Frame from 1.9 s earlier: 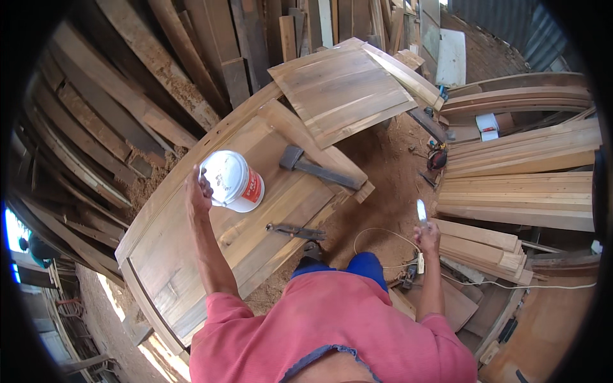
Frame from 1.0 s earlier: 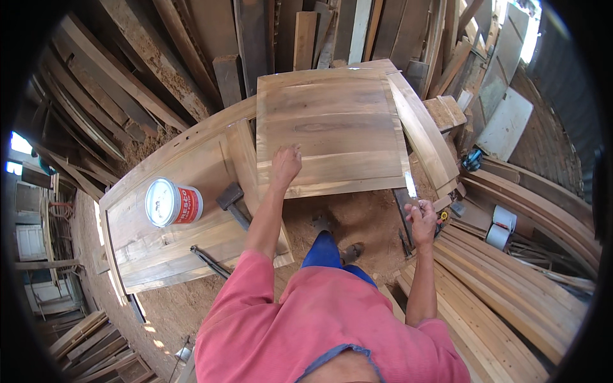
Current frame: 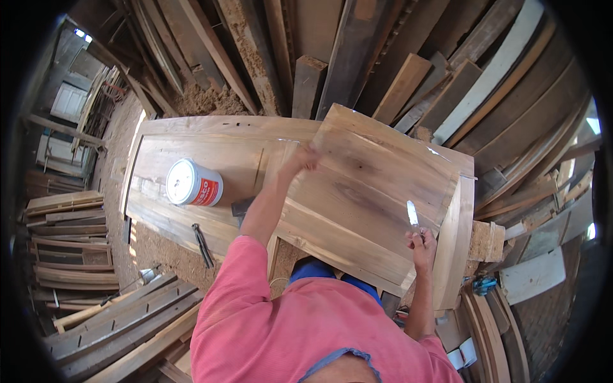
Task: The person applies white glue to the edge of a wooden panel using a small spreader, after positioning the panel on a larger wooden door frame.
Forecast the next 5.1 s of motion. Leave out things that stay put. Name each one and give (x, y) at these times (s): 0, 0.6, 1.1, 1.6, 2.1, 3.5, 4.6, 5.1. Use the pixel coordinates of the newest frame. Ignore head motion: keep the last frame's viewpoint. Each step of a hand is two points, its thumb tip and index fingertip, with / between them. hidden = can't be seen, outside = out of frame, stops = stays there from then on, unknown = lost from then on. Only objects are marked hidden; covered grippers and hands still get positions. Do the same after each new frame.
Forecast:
square wooden panel: (366, 195) (366, 195) (360, 195) (364, 197) (369, 200) (372, 190) (410, 193) (383, 202)
small glue spreader knife: (413, 216) (342, 147) (353, 142) (398, 147) (463, 213) (455, 225) (458, 252) (298, 86)
left hand: (305, 156)/(304, 161) (301, 252)/(306, 257) (292, 238)/(297, 233) (290, 236)/(297, 230) (292, 252)/(287, 255) (308, 146)/(302, 155) (279, 288)/(318, 234) (291, 263)/(300, 213)
right hand: (414, 233)/(414, 231) (349, 164)/(354, 157) (352, 157)/(367, 148) (395, 162)/(406, 162) (452, 216)/(452, 227) (444, 227)/(443, 237) (450, 240)/(441, 239) (311, 116)/(312, 111)

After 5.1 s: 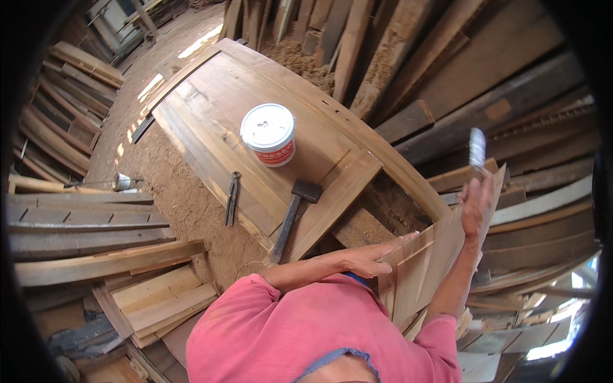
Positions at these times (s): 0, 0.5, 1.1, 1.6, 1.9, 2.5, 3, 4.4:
round white bucket lid: (267, 127) (267, 127) (263, 126) (341, 152) (346, 151) stops
square wooden panel: (439, 255) (444, 224) (438, 213) (440, 212) (436, 209) (436, 215) (442, 208) (445, 233)
small glue spreader knife: (477, 155) (289, 96) (266, 103) (348, 125) (289, 111) (264, 125) (281, 107) (481, 178)
left hand: (384, 271)/(410, 235) (379, 268)/(393, 241) (371, 268)/(387, 245) (365, 266)/(387, 231) (363, 264)/(385, 232) (370, 270)/(390, 248) (364, 264)/(384, 232) (365, 265)/(382, 234)
right hand: (474, 181)/(469, 175) (295, 112)/(304, 108) (289, 109)/(292, 108) (359, 131)/(363, 130) (296, 118)/(311, 109) (268, 128)/(269, 127) (295, 106)/(295, 106) (492, 187)/(490, 185)

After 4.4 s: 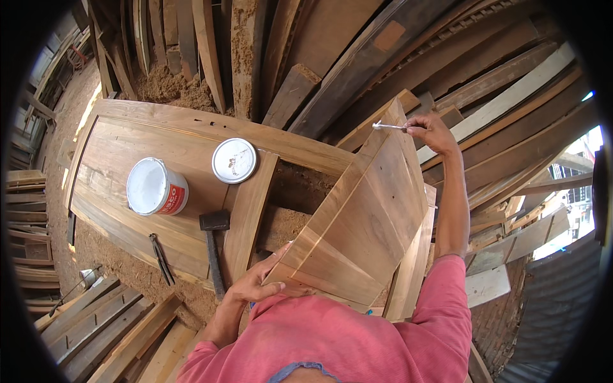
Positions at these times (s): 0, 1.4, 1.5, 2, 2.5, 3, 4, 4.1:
small glue spreader knife: (393, 126) (405, 110) (402, 114) (409, 104) (403, 103) (381, 118) (385, 144) (386, 145)
right hand: (411, 132)/(408, 129) (420, 119)/(416, 114) (418, 121)/(415, 115) (422, 113)/(421, 109) (416, 108)/(414, 108) (396, 109)/(396, 112) (404, 148)/(400, 143) (408, 147)/(403, 145)

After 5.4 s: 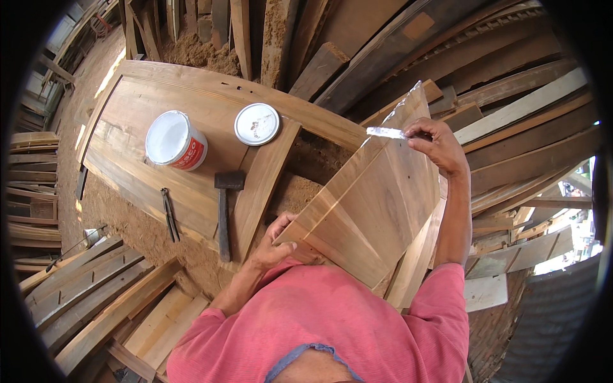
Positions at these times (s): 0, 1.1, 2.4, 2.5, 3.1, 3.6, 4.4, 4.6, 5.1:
small glue spreader knife: (390, 133) (378, 147) (379, 145) (365, 163) (430, 87) (426, 74) (340, 174) (348, 189) (348, 170)
right hand: (410, 148)/(406, 139) (399, 137)/(396, 138) (402, 158)/(399, 150) (392, 171)/(388, 163) (446, 91)/(447, 92) (439, 78)/(439, 79) (370, 179)/(366, 170) (374, 196)/(371, 188) (376, 182)/(371, 174)

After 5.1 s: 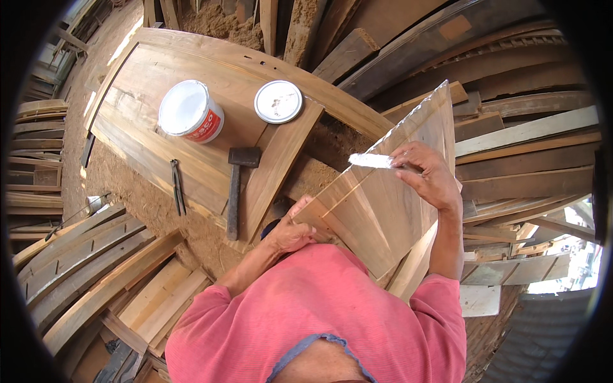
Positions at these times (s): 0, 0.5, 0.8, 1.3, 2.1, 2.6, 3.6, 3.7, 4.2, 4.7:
small glue spreader knife: (374, 161) (365, 178) (336, 181) (344, 198) (326, 198) (336, 190) (377, 164) (375, 157) (343, 167) (370, 163)
left hand: (311, 232)/(315, 207) (312, 231)/(317, 207) (312, 231)/(319, 203) (314, 231)/(322, 199) (315, 231)/(322, 199) (316, 230)/(319, 195) (312, 230)/(320, 200) (311, 229)/(320, 199) (310, 229)/(316, 195) (310, 230)/(315, 195)
right hand: (400, 177)/(397, 168) (393, 182)/(391, 176) (362, 188)/(361, 188) (374, 193)/(374, 192) (356, 205)/(353, 200) (363, 198)/(360, 194) (402, 166)/(401, 165) (403, 162)/(402, 161) (365, 187)/(364, 178) (391, 177)/(390, 171)

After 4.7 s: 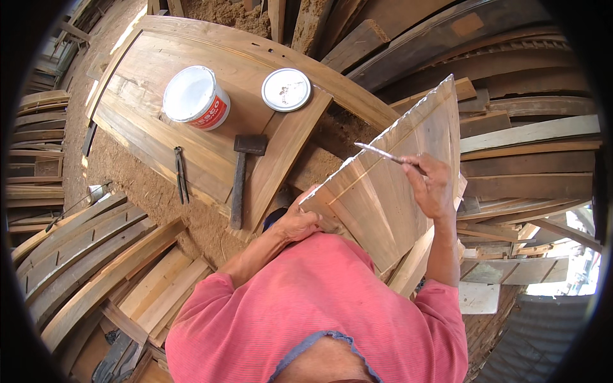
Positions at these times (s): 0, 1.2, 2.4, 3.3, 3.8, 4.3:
small glue spreader knife: (383, 154) (334, 197) (413, 139) (451, 96) (459, 86) (447, 94)
right hand: (404, 170)/(403, 164) (365, 195)/(359, 188) (433, 158)/(432, 149) (462, 120)/(463, 112) (467, 101)/(468, 96) (458, 114)/(459, 107)

